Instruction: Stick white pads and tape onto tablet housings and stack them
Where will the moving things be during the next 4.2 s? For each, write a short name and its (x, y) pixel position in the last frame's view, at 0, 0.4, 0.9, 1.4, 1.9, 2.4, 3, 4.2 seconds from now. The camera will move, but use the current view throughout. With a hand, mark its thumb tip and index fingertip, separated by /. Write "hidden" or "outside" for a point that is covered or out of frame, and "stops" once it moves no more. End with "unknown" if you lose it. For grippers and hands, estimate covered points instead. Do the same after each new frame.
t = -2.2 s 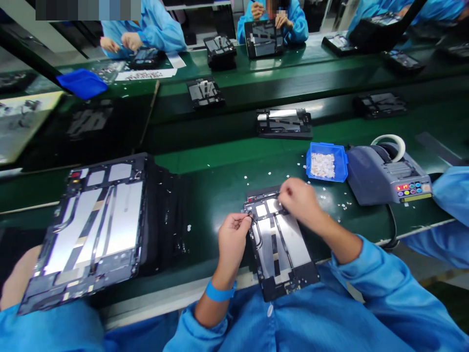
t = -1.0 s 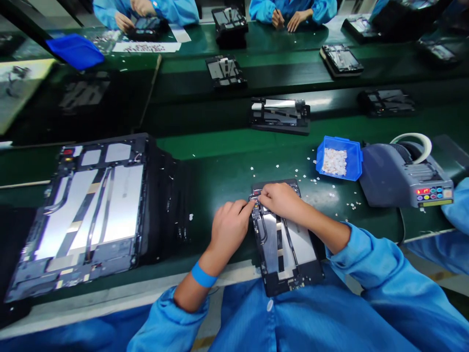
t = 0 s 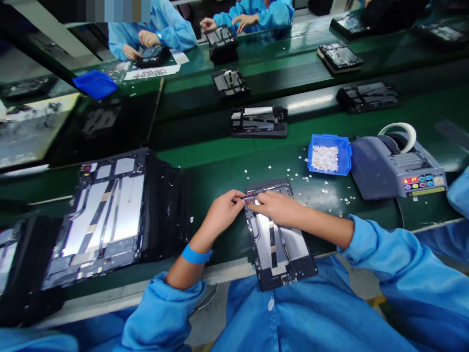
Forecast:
small strip of tape: hidden hidden hidden (382, 204) (264, 213) hidden hidden hidden
left hand: (244, 201)/(247, 198) (248, 201)/(246, 198) (254, 194)/(245, 197) (226, 204)/(224, 204) (256, 212)/(256, 214) (247, 214)/(249, 219) (245, 206)/(247, 209) (249, 200)/(250, 203)
right hand: (262, 210)/(251, 208) (265, 210)/(253, 210) (421, 203)/(412, 208) (381, 203)/(379, 210) (273, 211)/(268, 213) (262, 203)/(255, 200) stops

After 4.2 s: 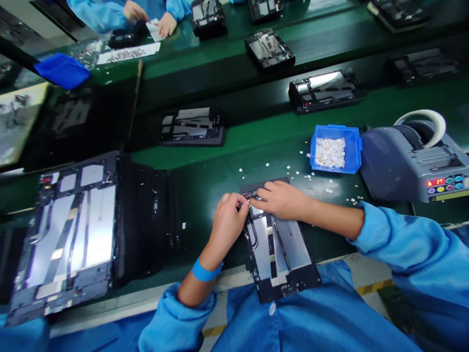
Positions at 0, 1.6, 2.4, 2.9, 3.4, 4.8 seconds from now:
black tablet housing on foam pad: (279, 242) (29, 284) (45, 240) stops
black tablet housing on foam pad: (192, 126) hidden hidden (220, 169) (271, 237) (281, 242)
right hand: (261, 204)/(253, 201) (142, 217)/(136, 207) unknown

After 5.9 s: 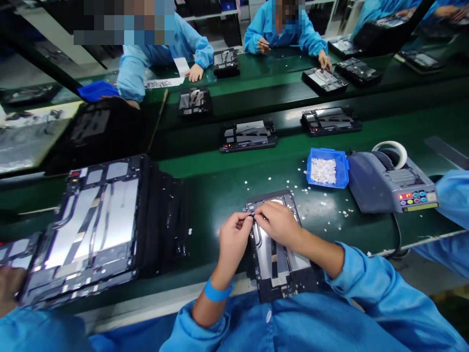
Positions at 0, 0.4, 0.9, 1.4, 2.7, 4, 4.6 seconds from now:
left hand: (251, 217)/(252, 216) (251, 224)/(255, 225) (249, 215)/(245, 217) (249, 221)/(249, 221) (243, 217)/(250, 212) (251, 204)/(252, 206) (252, 205)/(249, 204)
right hand: (257, 214)/(255, 216) (257, 217)/(254, 220) (324, 180)/(323, 182) (257, 214)/(258, 218) (258, 204)/(262, 212) (268, 207)/(256, 205) (281, 209)/(269, 205)

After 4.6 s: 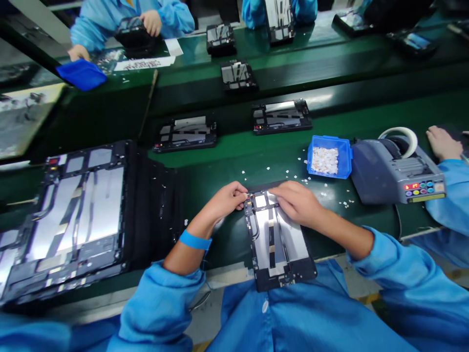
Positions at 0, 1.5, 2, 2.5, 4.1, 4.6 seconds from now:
right hand: (281, 199)/(268, 195) (363, 176)/(361, 183) (431, 207)/(419, 212) (376, 212)/(369, 217) (269, 198)/(255, 193) (266, 200)/(254, 194)

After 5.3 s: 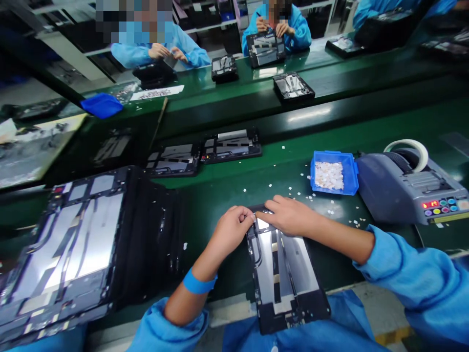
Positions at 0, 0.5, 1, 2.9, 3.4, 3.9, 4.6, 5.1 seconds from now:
black tablet housing on foam pad: (172, 159) (172, 159) (172, 159) (172, 159) (172, 159) (163, 170) hidden hidden
black tablet housing on foam pad: (231, 146) (231, 146) (231, 146) (227, 151) (164, 149) (145, 155) (277, 261) (280, 268)
left hand: (252, 216)/(252, 222) (252, 215)/(252, 221) (252, 216)/(246, 212) (209, 212)/(212, 204) (205, 199)/(206, 195) (199, 199)/(203, 195) (253, 248)/(248, 221) (258, 265)/(248, 238)
right hand: (271, 218)/(259, 215) (270, 217)/(259, 215) (272, 217)/(260, 214) (240, 140)/(245, 144) (186, 143)/(191, 147) (162, 149)/(172, 149) (321, 290)/(305, 240) (299, 275)/(303, 233)

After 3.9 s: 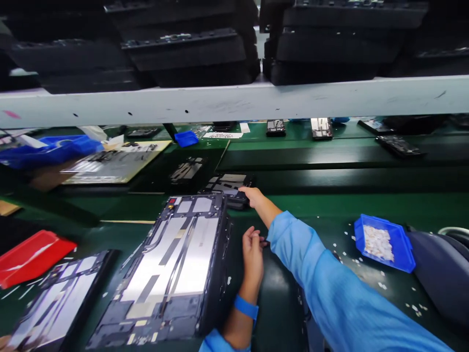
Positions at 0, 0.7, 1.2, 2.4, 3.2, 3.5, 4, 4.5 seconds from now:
black tablet housing on foam pad: (229, 187) (343, 319) (335, 334) (340, 342) stops
left hand: (255, 233)/(254, 228) (318, 301)/(302, 269) (313, 326)/(294, 288) (303, 272)/(303, 269) (310, 278)/(312, 278) (309, 278)/(310, 278) (302, 273)/(303, 272) (305, 272)/(300, 273)
right hand: (239, 185)/(242, 185) outside/(373, 309) outside/(358, 301) (309, 268)/(306, 267) (314, 269)/(315, 275) (316, 270)/(316, 277) (356, 254)/(354, 258) (307, 271)/(306, 275)

